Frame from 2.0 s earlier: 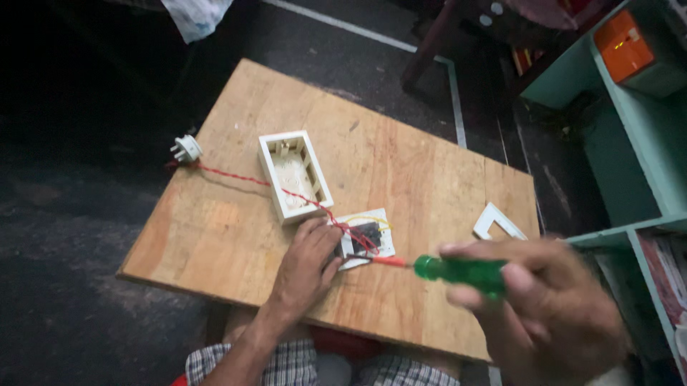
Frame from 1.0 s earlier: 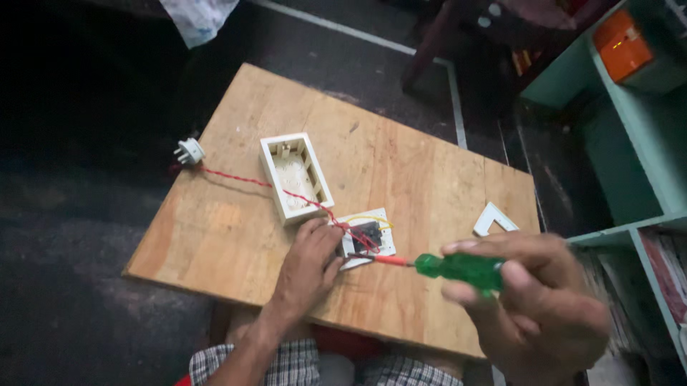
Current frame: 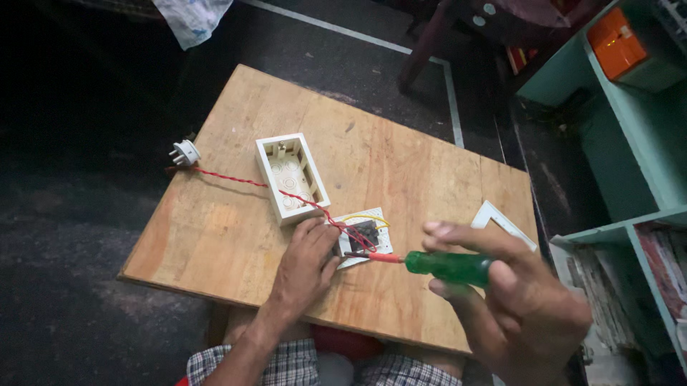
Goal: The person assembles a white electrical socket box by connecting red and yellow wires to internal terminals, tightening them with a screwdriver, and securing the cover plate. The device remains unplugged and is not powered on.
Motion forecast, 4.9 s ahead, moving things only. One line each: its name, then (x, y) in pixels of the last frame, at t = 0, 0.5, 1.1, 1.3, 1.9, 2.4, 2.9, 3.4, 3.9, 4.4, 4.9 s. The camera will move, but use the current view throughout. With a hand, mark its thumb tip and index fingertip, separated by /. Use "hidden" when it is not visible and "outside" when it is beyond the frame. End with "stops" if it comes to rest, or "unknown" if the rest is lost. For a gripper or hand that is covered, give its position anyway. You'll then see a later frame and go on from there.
green-handled screwdriver: (419, 262) (433, 266) (428, 267) (436, 261) (503, 200) (421, 215) stops
white socket and switch plate: (359, 238) (357, 238) (358, 237) (358, 235) (357, 241) (353, 237) (381, 229) (357, 175) (382, 159) (345, 157) (326, 183)
white electrical mounting box: (291, 178) (291, 178) (291, 178) (291, 178) (291, 178) (291, 178) (291, 178) (291, 178) (314, 181) (323, 195) (314, 214)
red twisted cord with white plug: (236, 179) (236, 179) (236, 179) (236, 179) (236, 179) (236, 179) (236, 179) (236, 179) (236, 179) (215, 196) (201, 220)
left hand: (337, 261)/(338, 229) (336, 263)/(338, 233) (338, 263)/(340, 234) (338, 259)/(339, 228) (339, 260)/(333, 231) (342, 266)/(322, 231) (355, 237)/(354, 226) (353, 245)/(347, 223) (320, 231)/(296, 141) (308, 227)/(295, 203) (306, 236)/(295, 222)
right hand: (434, 286)/(450, 252) (442, 287)/(499, 259) (448, 285)/(478, 244) (461, 269)/(527, 244) (536, 159)/(557, 126) (397, 181)/(389, 156) (418, 224)/(409, 190) (366, 173)/(366, 147) (380, 160)/(370, 135) (337, 188)/(350, 132) (310, 208)/(333, 155)

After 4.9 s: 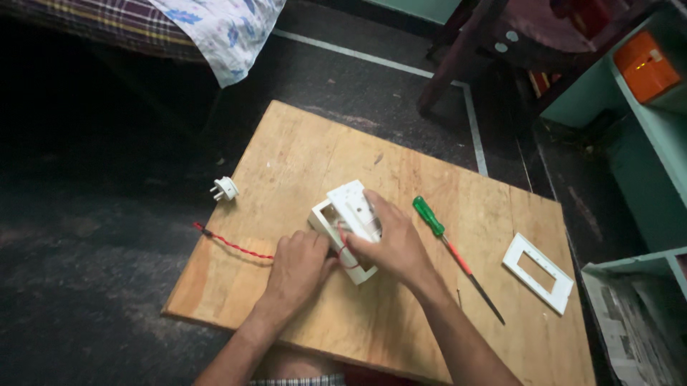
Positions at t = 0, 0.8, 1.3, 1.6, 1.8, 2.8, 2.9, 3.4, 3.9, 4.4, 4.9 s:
white socket and switch plate: (359, 214) (393, 211) (374, 232) (369, 238) (367, 235) (386, 234) (387, 235) (377, 236) (374, 235) (373, 235) (380, 243)
white electrical mounting box: (343, 241) (359, 247) (357, 262) (361, 278) (363, 270) (372, 262) (375, 263) (365, 260) (364, 259) (365, 259) (370, 259)
red twisted cord with white plug: (238, 248) (234, 259) (233, 259) (234, 261) (234, 264) (246, 256) stops
left hand: (335, 263)/(325, 249) (336, 251)/(332, 251) (339, 262)/(330, 265) (337, 264)/(335, 262) (348, 305)/(338, 269) (383, 310)/(358, 233) (382, 309)/(368, 241) (374, 306)/(365, 261) (368, 293)/(344, 212) (358, 280)/(343, 217) (348, 254)/(355, 211)
right hand: (343, 239)/(366, 187) (376, 227)/(397, 186) (360, 259)/(390, 211) (353, 261)/(386, 215) (356, 259)/(376, 208) (375, 258)/(393, 213) (375, 253)/(392, 213) (362, 257)/(391, 215) (354, 257)/(389, 220) (354, 265)/(378, 216) (388, 282)/(387, 222)

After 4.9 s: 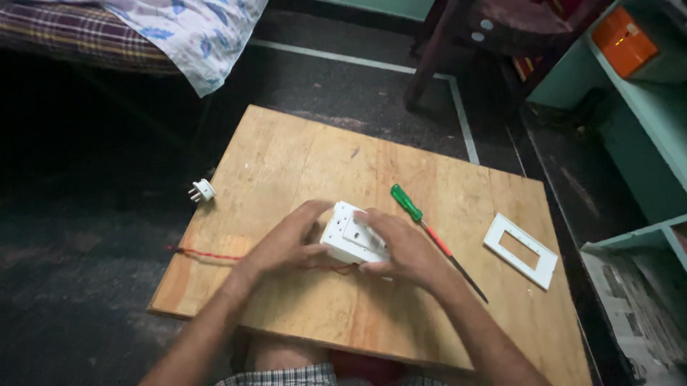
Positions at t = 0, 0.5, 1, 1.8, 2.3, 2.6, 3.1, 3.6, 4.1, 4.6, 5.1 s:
white socket and switch plate: (357, 236) (363, 238) (366, 239) (364, 241) (366, 240) (369, 238) (368, 239) (368, 240) (368, 222) (365, 202) (362, 205)
white electrical mounting box: (349, 252) (359, 260) (360, 258) (360, 263) (365, 259) (367, 259) (367, 257) (367, 258) (366, 247) (359, 233) (359, 237)
left hand: (327, 250)/(330, 207) (336, 273)/(338, 202) (338, 276)/(334, 211) (338, 274)/(331, 211) (333, 270)/(331, 213) (334, 271)/(333, 211) (336, 274)/(332, 201) (336, 272)/(341, 214) (337, 245)/(339, 203) (321, 193)/(330, 231) (331, 236)/(335, 215)
right hand: (368, 273)/(362, 214) (375, 275)/(363, 220) (375, 273)/(361, 220) (379, 275)/(357, 224) (437, 223)/(435, 189) (408, 273)/(409, 210) (404, 272)/(404, 217) (403, 274)/(398, 225) (402, 253)/(393, 216) (386, 241)/(386, 214) (387, 241)/(386, 216)

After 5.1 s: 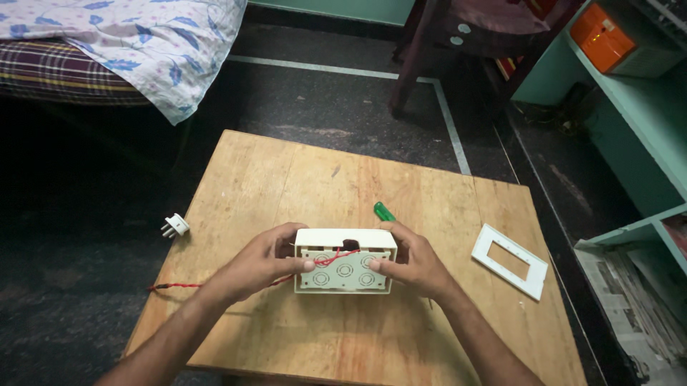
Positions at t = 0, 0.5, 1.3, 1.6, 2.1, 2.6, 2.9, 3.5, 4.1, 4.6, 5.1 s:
white socket and switch plate: (345, 229) (336, 231) (338, 257) (338, 265) (336, 251) (353, 237) (343, 245) stops
white electrical mounting box: (343, 263) (334, 264) (339, 281) (340, 289) (319, 265) (338, 247) (331, 260) (335, 268) (338, 264) stops
red twisted cord with white plug: (185, 285) (185, 285) (185, 285) (185, 285) (194, 281) (216, 340) (208, 351) (266, 340) stops
left hand: (313, 266)/(318, 241) (303, 263)/(310, 238) (308, 318)/(308, 277) (308, 308)/(306, 281) (295, 297)/(285, 251) (316, 368)/(302, 368) (315, 335)/(309, 317) (318, 275)/(322, 221) (323, 277)/(321, 220) (323, 278)/(319, 216) (336, 269)/(342, 237)
right hand: (372, 266)/(370, 238) (367, 278)/(366, 228) (373, 293)/(377, 272) (368, 298)/(375, 273) (343, 286)/(334, 231) (348, 264)/(357, 216) (341, 273)/(344, 225) (343, 283)/(343, 241) (345, 282)/(343, 240) (345, 280)/(345, 240) (345, 274)/(346, 239)

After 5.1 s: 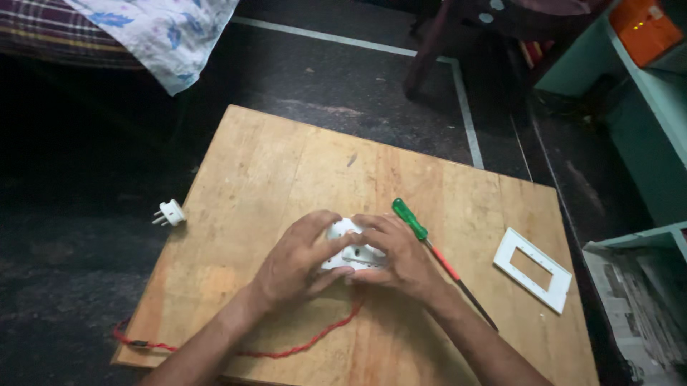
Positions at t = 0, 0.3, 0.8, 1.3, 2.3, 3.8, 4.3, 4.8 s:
white socket and switch plate: (353, 249) (357, 244) (370, 247) (373, 249) (364, 245) (367, 269) (372, 274) (374, 299)
white electrical mounting box: (348, 267) (356, 264) (373, 270) (372, 270) (366, 267) (367, 251) (350, 276) (355, 284)
left hand: (342, 271)/(352, 238) (344, 277)/(361, 258) (355, 283)/(364, 255) (353, 284)/(363, 260) (351, 285)/(360, 257) (338, 279)/(322, 258) (369, 245)/(371, 225) (404, 278)/(404, 253)
right hand: (351, 276)/(354, 238) (354, 282)/(361, 215) (397, 295)/(410, 230) (395, 294)/(400, 241) (445, 295)/(447, 278) (394, 293)/(408, 240) (374, 319)/(382, 294) (352, 332)/(324, 313)

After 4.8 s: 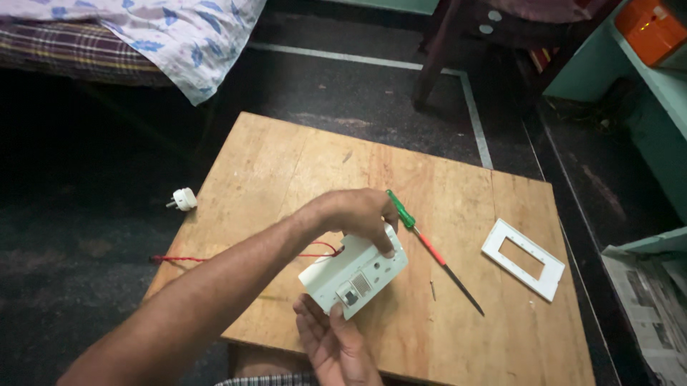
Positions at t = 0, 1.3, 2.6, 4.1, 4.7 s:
white socket and switch plate: (361, 278) (355, 259) (348, 269) (333, 266) (339, 272)
white electrical mounting box: (343, 264) (340, 252) (342, 275) (322, 236) (323, 235)
small metal screw: (433, 289) (433, 289) (428, 278) (300, 223) (298, 227)
left hand: (385, 255)/(390, 236) (369, 232)/(382, 205) (323, 263)/(312, 232) (329, 267)/(313, 243) (328, 266)/(314, 242)
right hand: (339, 306)/(318, 293) (342, 306)/(334, 295) (434, 288)/(440, 286) (328, 251)/(322, 239) (329, 250)/(323, 240)

